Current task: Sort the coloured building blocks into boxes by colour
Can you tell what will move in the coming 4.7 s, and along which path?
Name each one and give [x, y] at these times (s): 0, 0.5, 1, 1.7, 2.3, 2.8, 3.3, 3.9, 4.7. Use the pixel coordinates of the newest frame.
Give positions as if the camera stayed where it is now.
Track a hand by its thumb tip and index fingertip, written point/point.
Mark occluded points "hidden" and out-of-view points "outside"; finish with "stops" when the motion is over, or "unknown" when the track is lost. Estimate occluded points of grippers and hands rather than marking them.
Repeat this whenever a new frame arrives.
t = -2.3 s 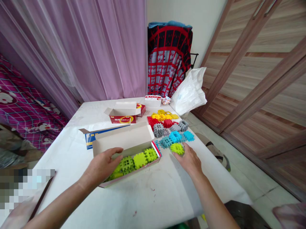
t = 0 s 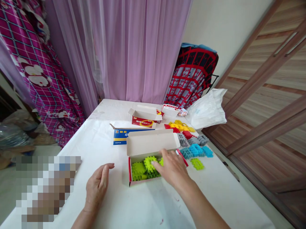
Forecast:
flat lime-green block: [197, 164] [197, 164] [201, 163] [139, 165] stops
right hand: [156, 162]/[161, 157] [200, 166]/[205, 160] [200, 165]/[203, 161] [138, 171]/[143, 164] [172, 159]/[170, 161] [171, 175]/[168, 161] [171, 171]/[165, 161] [186, 158]/[180, 162] [185, 159]/[180, 160]

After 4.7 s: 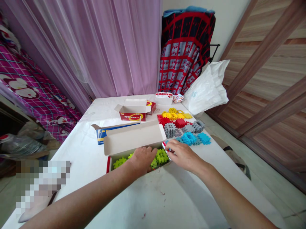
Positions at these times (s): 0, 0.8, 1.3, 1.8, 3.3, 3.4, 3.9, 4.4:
red and lime-green cardboard box: [137, 156] [138, 156] [138, 158] [138, 158] [138, 158] [138, 159] [137, 163] [138, 163]
left hand: [150, 170]/[155, 153] [151, 170]/[154, 151] [110, 161]/[112, 156] [137, 166]/[140, 156] [93, 146]/[98, 145] [95, 148]/[105, 147] [97, 148]/[114, 142] [99, 160]/[107, 158]
right hand: [169, 152]/[165, 153] [170, 151]/[166, 148] [162, 154]/[159, 158] [153, 166]/[147, 158] [162, 130]/[161, 132] [161, 129]/[160, 132] [163, 138]/[161, 138] [170, 142]/[167, 141]

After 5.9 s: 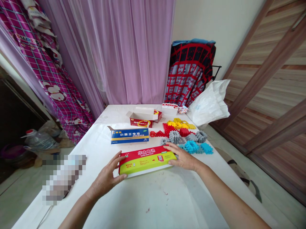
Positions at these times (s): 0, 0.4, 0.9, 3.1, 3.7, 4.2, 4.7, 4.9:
red and lime-green cardboard box: [148, 161] [147, 160] [146, 160] [112, 119] stops
blue cardboard box: [130, 135] [130, 135] [130, 135] [130, 135] [140, 144] [150, 148] [145, 147] [146, 146]
left hand: [125, 173]/[126, 157] [126, 164]/[128, 153] [132, 176]/[132, 156] [118, 126]/[117, 121] [142, 150]/[143, 150] [148, 161]/[147, 155] [133, 147]/[136, 141] [140, 150]/[136, 141]
right hand: [168, 163]/[163, 147] [166, 157]/[162, 147] [166, 163]/[161, 150] [162, 164]/[159, 162] [163, 163]/[158, 163] [165, 162]/[161, 158] [161, 161]/[159, 155] [153, 156]/[151, 151]

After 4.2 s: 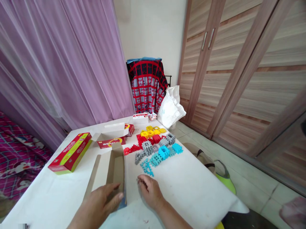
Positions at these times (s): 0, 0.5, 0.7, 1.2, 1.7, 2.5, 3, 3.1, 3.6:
blue cardboard box: [114, 177] [113, 176] [114, 175] [110, 184] [104, 176] [102, 169] stops
left hand: [118, 192]/[119, 183] [100, 180]/[105, 170] [109, 181]/[105, 169] [104, 183]/[107, 168] [100, 169]/[106, 165] [110, 175]/[113, 171] [110, 177]/[114, 172] [106, 177]/[109, 172] [99, 177]/[102, 172]
right hand: [141, 182]/[137, 179] [134, 184]/[133, 176] [123, 183]/[123, 176] [117, 196]/[114, 193] [120, 197]/[115, 197] [119, 197]/[116, 199] [128, 181]/[124, 185] [128, 180]/[125, 183] [129, 180]/[125, 182]

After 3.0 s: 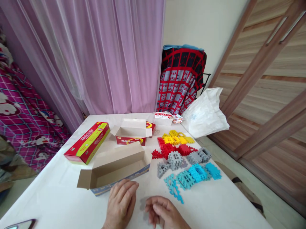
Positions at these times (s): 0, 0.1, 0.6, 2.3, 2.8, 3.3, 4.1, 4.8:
blue cardboard box: [120, 171] [120, 171] [120, 171] [120, 171] [123, 170] [131, 170] [134, 169] [132, 167]
grey block cube: [175, 160] [175, 160] [175, 160] [174, 157] [178, 158] [134, 166] [124, 174] [119, 178]
left hand: [132, 190]/[137, 185] [127, 189]/[132, 184] [118, 185]/[122, 179] unknown
right hand: [154, 204]/[146, 204] [154, 202]/[147, 202] [155, 201]/[148, 200] [173, 161]/[178, 150] [176, 161]/[182, 149] [131, 173]/[135, 157] [124, 182]/[129, 168] [117, 196]/[126, 172]

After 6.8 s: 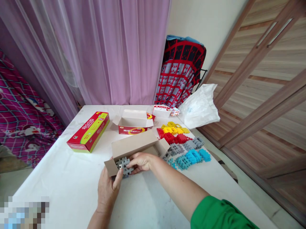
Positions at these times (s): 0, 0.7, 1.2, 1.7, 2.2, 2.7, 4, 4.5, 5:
blue cardboard box: [137, 156] [136, 158] [133, 159] stops
left hand: [120, 168]/[116, 158] [120, 169]/[118, 162] [118, 172]/[115, 165] [116, 172]/[114, 166] [115, 170]/[113, 170] [113, 171]/[112, 170] [113, 172]/[113, 173] [114, 170]/[114, 173] [113, 172]/[111, 173]
right hand: [124, 170]/[123, 166] [129, 169]/[129, 169] [127, 168]/[129, 164] [124, 168]/[129, 164] [124, 163]/[127, 162] [125, 164]/[127, 162] [124, 164]/[126, 162] [130, 157]/[127, 158] [178, 167]/[173, 167]

